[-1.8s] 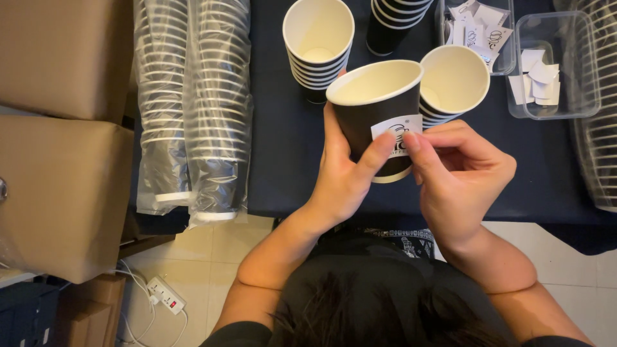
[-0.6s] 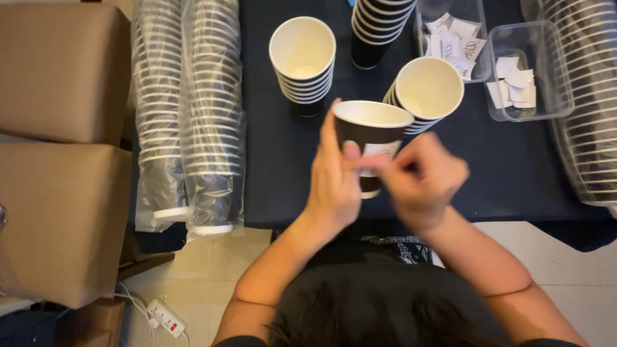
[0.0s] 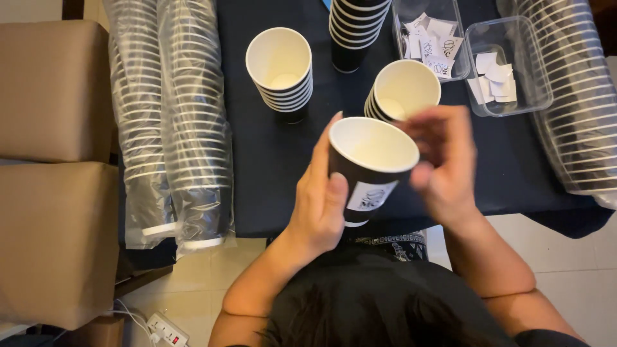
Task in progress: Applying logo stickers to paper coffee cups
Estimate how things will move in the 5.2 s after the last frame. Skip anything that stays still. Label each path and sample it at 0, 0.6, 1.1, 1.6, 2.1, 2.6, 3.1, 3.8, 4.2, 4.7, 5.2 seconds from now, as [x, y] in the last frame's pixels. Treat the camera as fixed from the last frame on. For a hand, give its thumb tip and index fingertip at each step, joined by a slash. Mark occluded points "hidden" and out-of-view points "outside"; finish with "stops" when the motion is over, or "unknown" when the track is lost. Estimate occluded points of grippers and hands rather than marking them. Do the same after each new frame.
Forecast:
black paper cup: [369, 169] [435, 56] [409, 86] stops
white logo sticker: hidden hidden hidden hidden hidden [447, 46] [458, 43] [456, 92] [332, 146] [337, 167] [340, 168]
left hand: [336, 177]/[335, 119] [293, 189]/[283, 133] [281, 188]/[272, 138] [279, 185]/[266, 145] [290, 181]/[275, 143] [291, 180]/[278, 141] [295, 181]/[281, 141] [356, 184]/[355, 153] [344, 174]/[324, 138] [353, 177]/[349, 161] [355, 187]/[346, 162]
right hand: [413, 187]/[409, 121] [398, 93]/[502, 2] [486, 23]/[494, 8] [444, 69]/[440, 51] [436, 58]/[447, 42] [448, 32]/[454, 34] [470, 30]/[463, 26] [439, 93]/[458, 70] [344, 175]/[340, 151] [364, 173]/[363, 169] [371, 181]/[369, 179]

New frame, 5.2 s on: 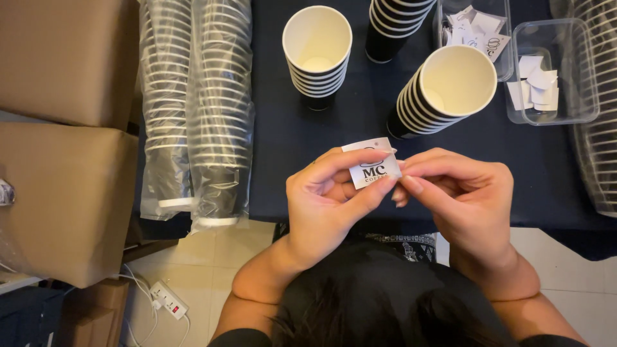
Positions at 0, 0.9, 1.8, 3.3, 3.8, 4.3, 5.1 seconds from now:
black paper cup: hidden hidden hidden [304, 27] [330, 128] [294, 156] [356, 128]
black paper cup: [317, 41] [317, 41] [317, 41] [349, 6] [344, 78] [332, 65] [319, 51]
white logo sticker: [372, 164] [374, 166] [330, 131] hidden outside [372, 60] [402, 140]
white sticker backing paper: hidden hidden [597, 71] [537, 89] stops
left hand: [387, 186]/[381, 159] [390, 192]/[384, 162] [304, 146]/[306, 148] [335, 79]/[291, 16] [364, 148]/[305, 81] [292, 168]/[306, 130] [355, 139]/[340, 101]
right hand: [403, 181]/[401, 179] [405, 187]/[402, 186] [612, 97]/[593, 93] [325, 50]/outside [315, 96]/outside unknown

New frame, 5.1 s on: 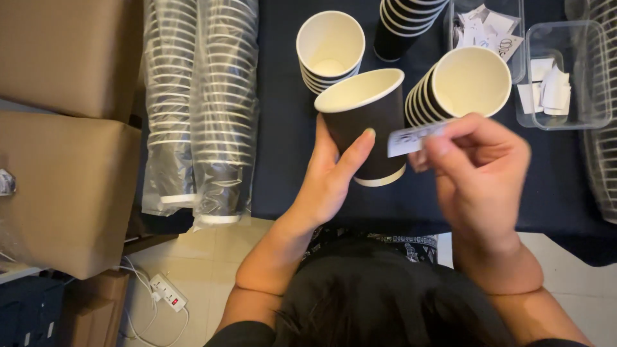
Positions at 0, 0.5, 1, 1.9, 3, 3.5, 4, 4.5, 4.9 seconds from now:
black paper cup: [366, 125] [375, 147] [378, 152] [371, 157] [370, 164] [565, 53] [476, 74] stops
white logo sticker: [415, 139] [410, 153] [389, 167] [375, 162] [372, 170] [493, 98] hidden hidden hidden
left hand: [366, 137]/[350, 97] [353, 132]/[357, 102] [350, 137]/[359, 100] [355, 147]/[353, 110] [337, 147]/[351, 115] [357, 201]/[342, 102] [341, 182]/[323, 108] [339, 184]/[326, 114] [351, 172]/[348, 123]
right hand: [429, 138]/[437, 140] [421, 148]/[429, 147] [395, 160]/[417, 165] [382, 153]/[430, 138] [390, 173]/[449, 161] [518, 87]/outside [550, 23]/[569, 8] [501, 62]/[498, 58] [566, 30]/[562, 37]

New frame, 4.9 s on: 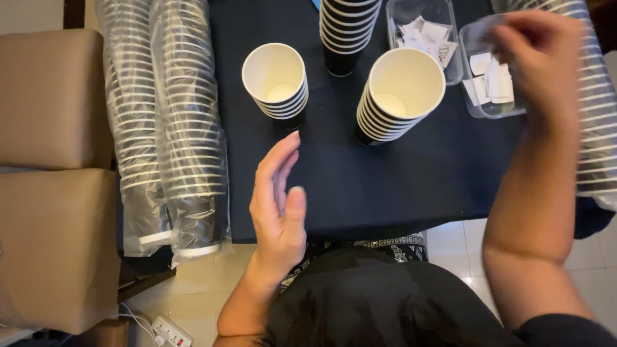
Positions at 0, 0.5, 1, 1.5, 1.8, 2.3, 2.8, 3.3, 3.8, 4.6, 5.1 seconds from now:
white logo sticker: [489, 35] [345, 173] [338, 185] [338, 189] [336, 189] [337, 189] [338, 190] [338, 190] [344, 183] [299, 185] [355, 179]
white sticker backing paper: hidden hidden hidden hidden hidden hidden hidden hidden hidden [567, 42] [472, 86]
left hand: [297, 192]/[293, 146] [338, 184]/[349, 174] [351, 204]/[334, 179] [356, 212]/[338, 184] [356, 213]/[337, 183] [356, 213]/[339, 184] [356, 214]/[339, 184] [357, 215]/[339, 185] [360, 214]/[350, 187] [261, 198]/[269, 193] [359, 210]/[327, 203]
right hand: [489, 29]/[488, 36] [367, 182]/[373, 173] [369, 200]/[368, 199] [370, 204]/[369, 207] [368, 204]/[367, 206] [370, 204]/[367, 206] [370, 204]/[367, 206] [369, 206]/[368, 208] [372, 207]/[372, 207] [568, 75]/[562, 76] [396, 182]/[390, 171]

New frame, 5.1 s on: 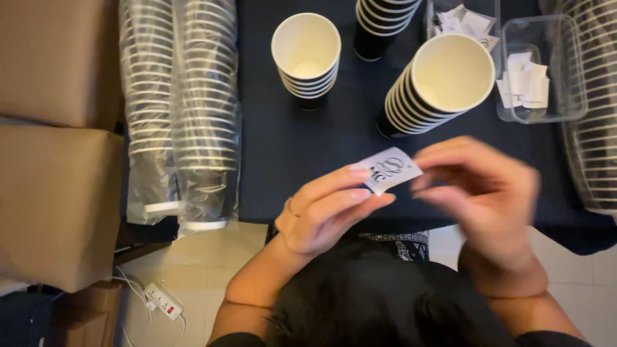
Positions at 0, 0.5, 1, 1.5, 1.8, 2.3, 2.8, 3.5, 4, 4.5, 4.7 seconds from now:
black paper cup: [306, 47] [298, 40] [327, 34] [331, 127] [308, 134] [342, 134] [345, 139] [352, 145] [366, 156] [354, 154] [363, 166]
white logo sticker: [388, 170] [392, 129] [398, 73] outside [448, 93] [429, 176] [367, 161] [365, 159] [372, 165] [364, 168] [364, 182]
left hand: [386, 203]/[357, 191] [329, 66]/[262, 14] [338, 106]/[269, 12] [339, 170]/[359, 116] [331, 173]/[356, 104] [358, 167]/[333, 104] [313, 159]/[320, 98] [341, 146]/[327, 102] [330, 147]/[334, 112] [321, 151]/[321, 113] [318, 157]/[335, 120]
right hand: [431, 178]/[423, 165] [283, 75]/outside [342, 62]/outside [374, 127]/outside [474, 126]/[481, 85] [440, 148]/[433, 160] [373, 146]/[387, 154] [364, 139]/[396, 154] [379, 140]/[420, 157] [352, 180]/[409, 187] [389, 173]/[432, 163]

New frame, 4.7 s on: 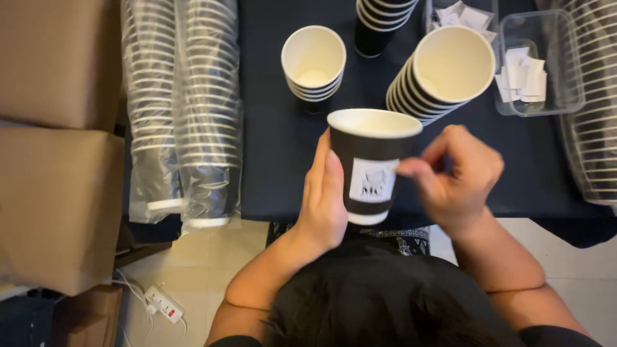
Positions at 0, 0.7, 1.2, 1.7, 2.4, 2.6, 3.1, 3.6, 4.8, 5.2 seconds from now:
black paper cup: [372, 164] [502, 43] [468, 59] stops
white logo sticker: [373, 180] [462, 88] hidden hidden hidden hidden hidden hidden hidden hidden
white logo sticker: hidden hidden hidden [493, 40] [375, 154] [364, 159] [366, 167] [367, 167] [379, 166] [383, 163]
left hand: [328, 155]/[343, 119] [332, 162]/[316, 112] [323, 159]/[309, 115] [336, 155]/[320, 112] [371, 171]/[377, 155] [376, 179]/[363, 152] [384, 194]/[367, 159] [385, 196]/[367, 160] [386, 190]/[385, 168] [395, 192]/[395, 167]
right hand: [398, 171]/[440, 161] [448, 94]/outside [479, 54]/[474, 49] [499, 35]/[493, 32] [398, 164]/[401, 159] [391, 174]/[394, 174] [398, 187]/[400, 187] [399, 188]/[401, 189] [403, 189]/[403, 190] [402, 186]/[400, 184]

